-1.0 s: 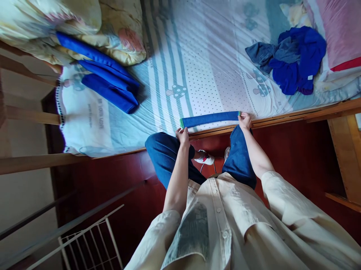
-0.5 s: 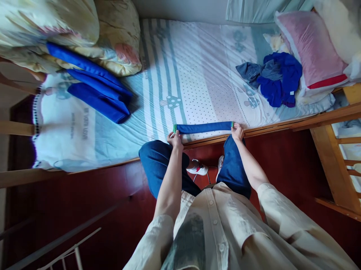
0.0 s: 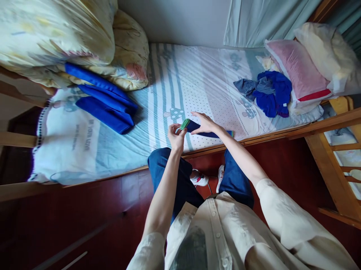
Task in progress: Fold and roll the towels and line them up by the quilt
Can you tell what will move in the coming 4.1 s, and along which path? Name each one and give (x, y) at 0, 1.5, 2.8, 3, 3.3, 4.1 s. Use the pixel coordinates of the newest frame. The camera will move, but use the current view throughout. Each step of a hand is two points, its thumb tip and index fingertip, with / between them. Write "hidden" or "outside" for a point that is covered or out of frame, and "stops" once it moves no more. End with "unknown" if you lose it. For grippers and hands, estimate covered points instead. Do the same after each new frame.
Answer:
blue towel with green trim: (206, 130) (116, 98) (110, 102) (102, 99) (112, 113) (112, 113)
left hand: (185, 127)/(178, 125) (135, 127)/(127, 125) (133, 127)/(123, 125) (138, 129)/(113, 129) (154, 132)/(143, 126) (203, 148)/(204, 145)
right hand: (192, 133)/(188, 115) (19, 81)/(51, 79) (43, 106)/(56, 88) (68, 112)/(79, 85) (168, 130)/(175, 125) (256, 141)/(256, 139)

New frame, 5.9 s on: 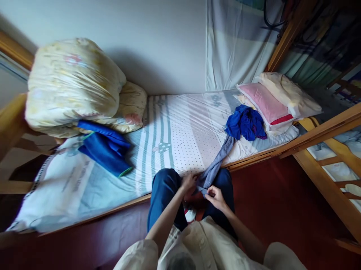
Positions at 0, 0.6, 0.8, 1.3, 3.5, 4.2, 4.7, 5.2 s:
gray towel with white lettering: (214, 167) (206, 181) (204, 185) (191, 196) (132, 250) (149, 193) (202, 188) (186, 158)
left hand: (195, 176)/(195, 177) (195, 197)/(196, 193) (189, 199)/(188, 194) (151, 218)/(163, 210) outside outside unknown
right hand: (204, 194)/(208, 194) (184, 236)/(189, 228) (182, 241)/(186, 232) (183, 246)/(178, 238) (253, 204)/(263, 201) (266, 170)/(274, 168) (274, 168)/(276, 167) (241, 128)/(243, 128)

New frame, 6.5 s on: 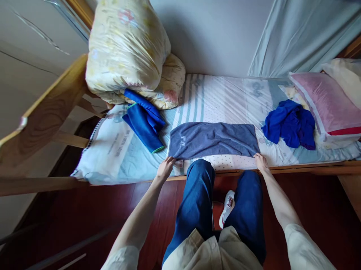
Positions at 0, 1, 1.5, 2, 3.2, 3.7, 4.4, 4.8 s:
left hand: (170, 163)/(177, 162) (189, 156)/(191, 159) (190, 158)/(190, 160) (189, 158)/(190, 160) (191, 157)/(192, 158) (188, 159)/(189, 161) (202, 152)/(207, 148) (171, 149)/(176, 145)
right hand: (257, 158)/(252, 158) (211, 150)/(208, 145) (214, 149)/(213, 142) (243, 148)/(244, 142) (212, 149)/(216, 140) (211, 151)/(215, 143) stops

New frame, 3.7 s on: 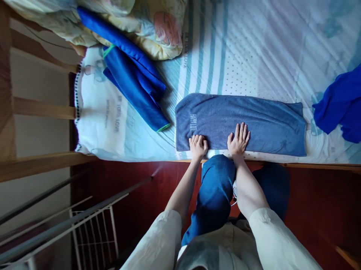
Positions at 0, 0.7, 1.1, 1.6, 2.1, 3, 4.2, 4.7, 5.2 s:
gray towel with white lettering: (240, 124) (240, 124) (240, 124) (240, 124) (251, 124) (234, 123) (218, 120) stops
left hand: (202, 140)/(203, 142) (219, 136)/(226, 130) (180, 129)/(186, 122) (198, 96)/(197, 88) (196, 87)/(188, 82) (230, 134)/(229, 122) stops
right hand: (231, 135)/(237, 123) (231, 135)/(236, 124) (231, 135)/(235, 124) (231, 136)/(235, 124) (231, 135)/(235, 124) (231, 135)/(235, 125) (290, 102)/(293, 105) (274, 109)/(278, 101) (287, 106)/(295, 100)

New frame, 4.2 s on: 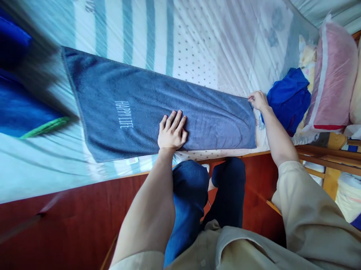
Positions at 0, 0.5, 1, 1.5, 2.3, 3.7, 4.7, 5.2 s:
gray towel with white lettering: (172, 113) (196, 118) stops
left hand: (187, 130)/(188, 116) (186, 130)/(187, 116) (186, 130)/(188, 115) (187, 130)/(187, 115) (185, 130)/(186, 117) (112, 79)/(80, 60) (164, 168)/(157, 151) (158, 167)/(159, 149)
right hand: (247, 99)/(249, 102) (234, 104)/(238, 97) (245, 102)/(250, 98) (209, 105)/(213, 94) (198, 140)/(202, 128) (197, 144)/(199, 131) (217, 172)/(216, 163) (217, 182)/(214, 175)

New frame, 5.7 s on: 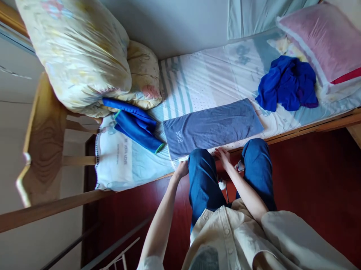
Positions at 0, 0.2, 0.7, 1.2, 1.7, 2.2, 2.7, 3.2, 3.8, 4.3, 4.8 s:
gray towel with white lettering: (212, 127) (212, 127) (215, 128) (216, 127) (218, 125) (214, 130) (220, 108) (218, 113) (223, 148) (216, 130) (203, 107)
left hand: (188, 164)/(192, 164) (189, 140)/(193, 139) (208, 117)/(209, 113) (208, 110)/(208, 111) (205, 101)/(206, 99) (189, 87)/(191, 85) (122, 51)/(118, 44) unknown
right hand: (217, 147)/(218, 148) (215, 144)/(217, 147) (215, 144)/(214, 146) (214, 145)/(212, 147) (218, 148)/(216, 151) (242, 139)/(239, 142) (293, 62)/(288, 64) (310, 29)/(308, 25) (287, 106)/(287, 97) (244, 97)/(247, 93) (234, 107)/(238, 107)

